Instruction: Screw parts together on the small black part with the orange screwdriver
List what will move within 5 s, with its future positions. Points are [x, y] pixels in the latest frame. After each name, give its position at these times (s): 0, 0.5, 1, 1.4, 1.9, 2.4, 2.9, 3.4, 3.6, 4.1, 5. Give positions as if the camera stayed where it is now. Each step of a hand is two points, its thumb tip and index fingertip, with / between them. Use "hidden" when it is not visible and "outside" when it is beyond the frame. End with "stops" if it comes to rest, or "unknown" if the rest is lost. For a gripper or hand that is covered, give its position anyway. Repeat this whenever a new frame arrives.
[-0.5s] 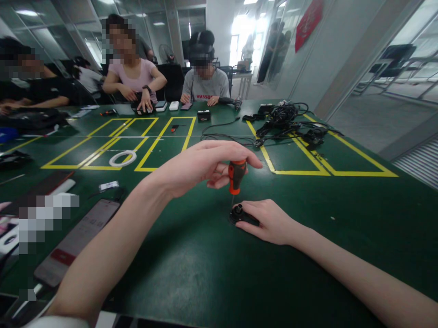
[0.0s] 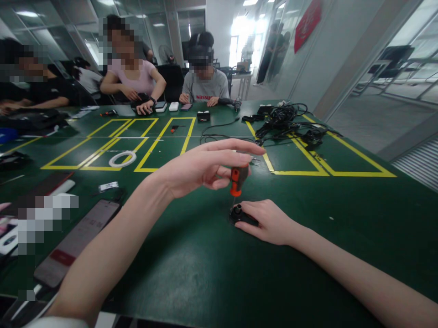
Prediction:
orange and black screwdriver: [237, 185] [236, 186] [236, 185] [238, 183] [238, 183] [239, 180] [239, 178] [239, 178] [236, 186] [233, 174] [236, 188]
left hand: [252, 162]/[261, 159] [250, 164]/[259, 160] [247, 163]/[257, 159] [246, 160]/[250, 166] [245, 165]/[252, 164] [247, 160]/[255, 163] [247, 153]/[255, 159] [250, 155]/[248, 162] [257, 168]/[252, 157] [246, 172]/[241, 168] [241, 180]/[283, 161]

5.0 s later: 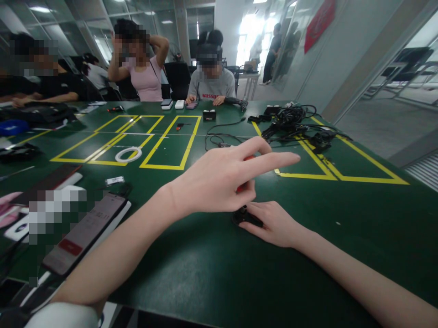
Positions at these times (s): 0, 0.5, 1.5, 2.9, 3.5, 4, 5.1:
left hand: [249, 180]/[293, 162] [251, 183]/[296, 159] [256, 188]/[298, 165] [257, 182]/[277, 165] [255, 186]/[276, 163] [255, 184]/[275, 163] [254, 183]/[268, 169]

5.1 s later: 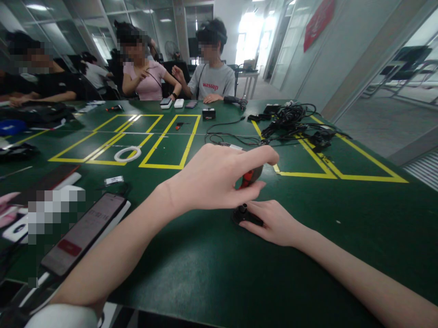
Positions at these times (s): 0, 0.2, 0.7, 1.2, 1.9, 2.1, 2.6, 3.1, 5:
orange and black screwdriver: [247, 181] [246, 183] [246, 179] [210, 185] hidden hidden hidden hidden [210, 193]
small black part: [246, 216] [248, 217] [249, 215] [250, 217] [259, 213] [261, 213] [263, 212] [264, 211] [264, 202]
left hand: [255, 182]/[268, 168] [253, 182]/[270, 166] [254, 177]/[272, 159] [216, 174]/[214, 173] [249, 210]/[254, 200] [252, 210]/[249, 201] [254, 210]/[246, 202] [255, 211]/[245, 203] [225, 195]/[226, 178]
right hand: [238, 222]/[245, 220] [239, 222]/[243, 218] [240, 220]/[245, 219] [245, 225]/[261, 226] [257, 211]/[253, 219] [259, 212]/[253, 219] [259, 209]/[255, 216] [259, 206]/[258, 217] [261, 195]/[258, 207]

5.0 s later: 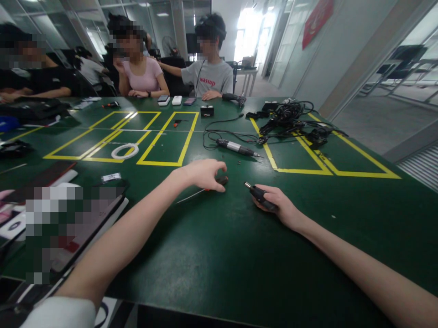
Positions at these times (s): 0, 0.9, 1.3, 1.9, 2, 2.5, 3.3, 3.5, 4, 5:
orange and black screwdriver: [208, 190] [268, 177] [265, 164] [263, 167] [261, 169] [262, 175] [258, 179] [256, 177] stops
small black part: [261, 198] [244, 205] stops
left hand: [224, 191]/[225, 174] [290, 185]/[275, 154] [238, 212]/[256, 192] [244, 217]/[253, 209] [245, 218]/[251, 209] [245, 215]/[249, 208] [245, 216]/[253, 207] [246, 217]/[251, 208] [245, 215]/[256, 203] [246, 216]/[249, 204]
right hand: [259, 191]/[256, 203] [252, 193]/[265, 188] [250, 178]/[252, 182] [248, 179]/[246, 178] [246, 179]/[245, 179] [245, 184]/[241, 181] [240, 191]/[247, 188] [241, 193]/[240, 176] [238, 195]/[249, 193] [240, 191]/[238, 183]

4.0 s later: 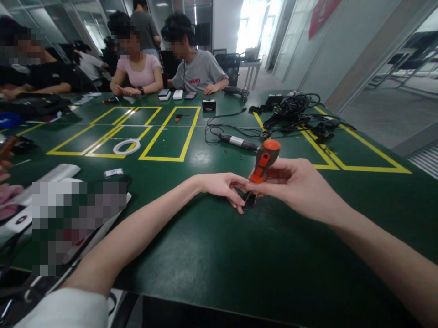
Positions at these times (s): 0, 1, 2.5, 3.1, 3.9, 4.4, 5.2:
orange and black screwdriver: [260, 170] [262, 167] [316, 166] [307, 172] [290, 173] [279, 169] [304, 163]
left hand: [248, 210]/[259, 198] [249, 210]/[251, 199] [248, 207]/[255, 196] [250, 210]/[258, 199] [250, 211]/[259, 201] [250, 204]/[257, 199] [260, 195]/[257, 199]
right hand: [241, 190]/[252, 187] [244, 185]/[241, 178] [275, 153]/[275, 171] [269, 162]/[290, 178] [257, 171]/[278, 153] [284, 149]/[273, 145] [322, 121]/[294, 160]

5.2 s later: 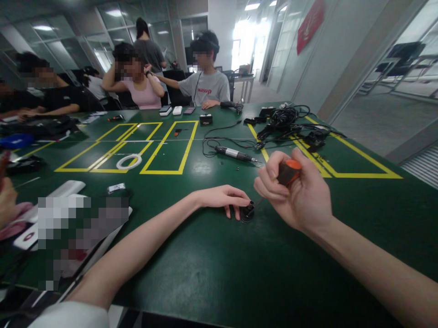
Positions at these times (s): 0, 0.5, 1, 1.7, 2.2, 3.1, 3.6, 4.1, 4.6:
orange and black screwdriver: [282, 179] [279, 186] [277, 179] [290, 187] [288, 182] [288, 184] [287, 181] [289, 188] [284, 180]
left hand: [254, 206]/[254, 210] [253, 208]/[260, 207] [252, 206]/[256, 209] [250, 204]/[254, 209] [251, 207]/[255, 208] [253, 210]/[257, 210] [254, 210]/[256, 210] [252, 219]/[255, 211] [246, 218]/[257, 210]
right hand: [291, 144]/[276, 176] [297, 162]/[281, 181] [287, 159]/[283, 182] [293, 161]/[289, 193] [291, 161]/[291, 189] [290, 165]/[289, 196] [288, 160]/[291, 189] [295, 150]/[290, 202] [286, 154]/[280, 189]

